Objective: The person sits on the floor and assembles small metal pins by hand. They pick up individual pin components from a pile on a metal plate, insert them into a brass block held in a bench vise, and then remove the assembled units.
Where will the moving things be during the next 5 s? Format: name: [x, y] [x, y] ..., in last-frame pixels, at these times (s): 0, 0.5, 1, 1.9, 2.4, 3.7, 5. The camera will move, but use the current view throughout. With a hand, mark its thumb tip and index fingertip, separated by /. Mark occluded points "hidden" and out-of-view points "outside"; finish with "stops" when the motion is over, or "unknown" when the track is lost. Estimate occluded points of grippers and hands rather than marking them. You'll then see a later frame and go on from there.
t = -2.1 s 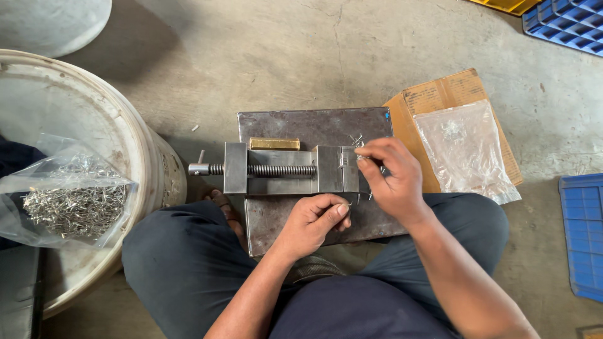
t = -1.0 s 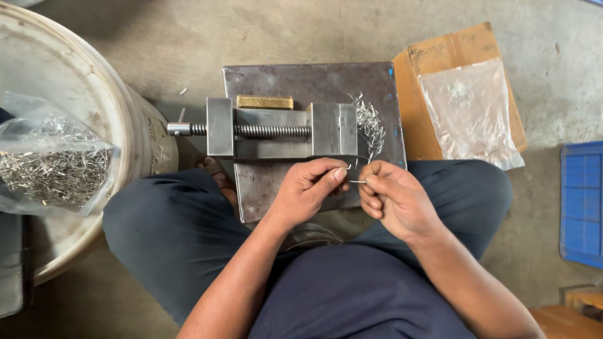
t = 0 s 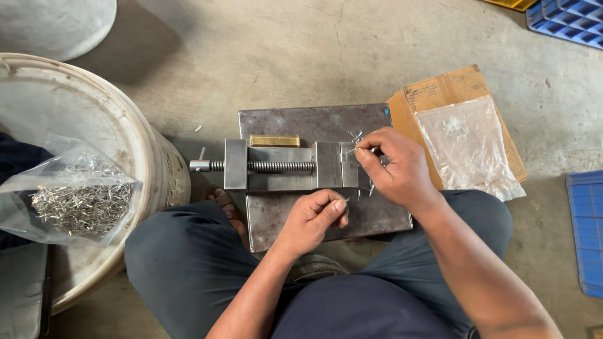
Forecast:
small metal pin: hidden hidden hidden hidden [367, 187] [366, 212] hidden
left hand: [341, 203]/[346, 212] [342, 204]/[347, 213] [343, 207]/[350, 217] [343, 205]/[346, 208] [345, 205]/[347, 209] [362, 217]/[360, 220] [349, 207]/[351, 205]
right hand: [360, 151]/[363, 148] [350, 155]/[348, 148] [353, 209]/[355, 201] [374, 154]/[371, 146] [367, 196]/[371, 184] [372, 216]/[371, 211] [385, 191]/[385, 184]

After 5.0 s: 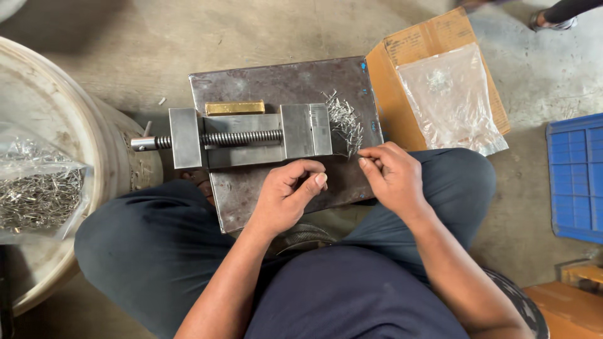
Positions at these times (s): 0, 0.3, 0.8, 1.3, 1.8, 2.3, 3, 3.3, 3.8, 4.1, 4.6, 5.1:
small metal pin: hidden [344, 156] [338, 176] [332, 170] [316, 117] hidden hidden hidden hidden hidden hidden hidden
small metal pin: hidden hidden hidden hidden hidden hidden [342, 168] [335, 180] [333, 162] [318, 110] [318, 112] [315, 116]
right hand: [363, 159]/[362, 150] [351, 160]/[351, 152] [350, 174]/[348, 176] [340, 170]/[342, 166] [323, 116]/[325, 110] [344, 123]/[343, 112] [348, 166]/[345, 166] [343, 174]/[339, 175] [343, 161]/[344, 157] [324, 108]/[329, 105] [324, 110]/[329, 106] [322, 115]/[325, 110]

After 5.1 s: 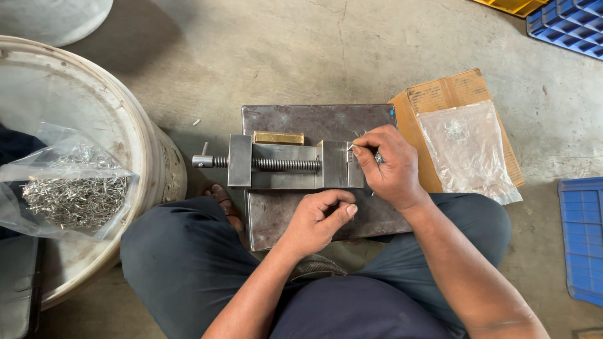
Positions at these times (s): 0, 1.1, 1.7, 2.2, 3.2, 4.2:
small metal pin: hidden [377, 182] [368, 205] [370, 165] [352, 159] hidden
left hand: [353, 210]/[355, 207] [353, 210]/[355, 205] [369, 214]/[365, 208] [364, 213]/[360, 208] stops
right hand: [356, 146]/[360, 142] [380, 186]/[383, 182] [374, 204]/[375, 201] [379, 166]/[381, 159] [358, 159]/[360, 155] [371, 164]/[369, 156]

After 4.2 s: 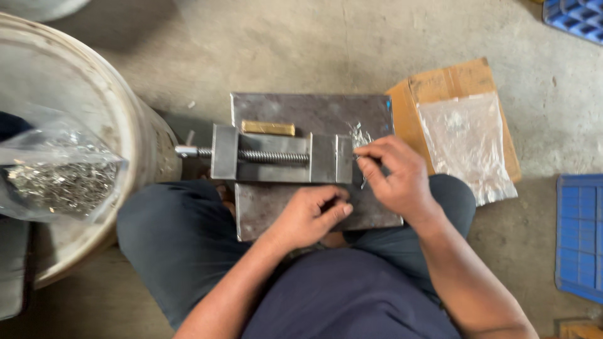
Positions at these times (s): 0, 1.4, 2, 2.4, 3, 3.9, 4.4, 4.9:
small metal pin: hidden [351, 199] [342, 156] [337, 156] hidden hidden hidden hidden
small metal pin: hidden hidden hidden hidden hidden [366, 179] [354, 199] [351, 185]
right hand: [363, 158]/[361, 150] [356, 196]/[361, 193] [352, 158]/[355, 152] [345, 157]/[346, 153] [377, 175]/[377, 166] [369, 183]/[370, 179] [368, 198]/[362, 199] [357, 186]/[360, 182]

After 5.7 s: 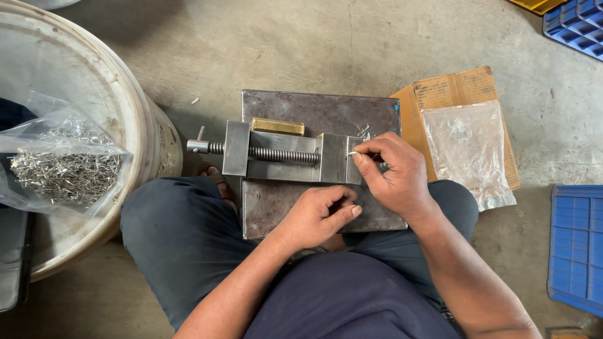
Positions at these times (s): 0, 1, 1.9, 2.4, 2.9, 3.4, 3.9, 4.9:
small metal pin: hidden hidden [365, 192] [360, 205] [361, 204] [354, 158] [347, 159] hidden
right hand: [358, 155]/[360, 150] [397, 165]/[398, 160] [372, 190]/[376, 187] [360, 199]/[366, 197] [366, 206]/[367, 202] [362, 159]/[363, 154] [356, 159]/[357, 154] [387, 174]/[391, 172]

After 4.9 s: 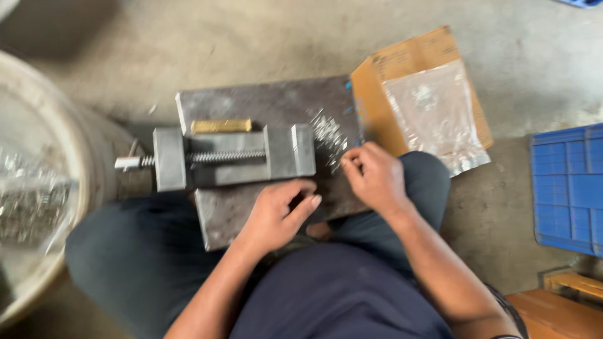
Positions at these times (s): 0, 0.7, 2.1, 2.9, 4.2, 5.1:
small metal pin: [339, 161] [312, 191] [296, 162] hidden hidden hidden
small metal pin: hidden hidden hidden hidden [315, 193] [294, 168]
left hand: [316, 201]/[313, 190] [312, 201]/[313, 196] [316, 205]/[311, 197] [312, 201]/[308, 190] [310, 201]/[309, 201] [279, 190]/[287, 207]
right hand: [343, 159]/[346, 156] [318, 190]/[321, 185] [302, 162]/[303, 156] [341, 167]/[341, 161] [318, 193]/[323, 187] [303, 172]/[301, 162]

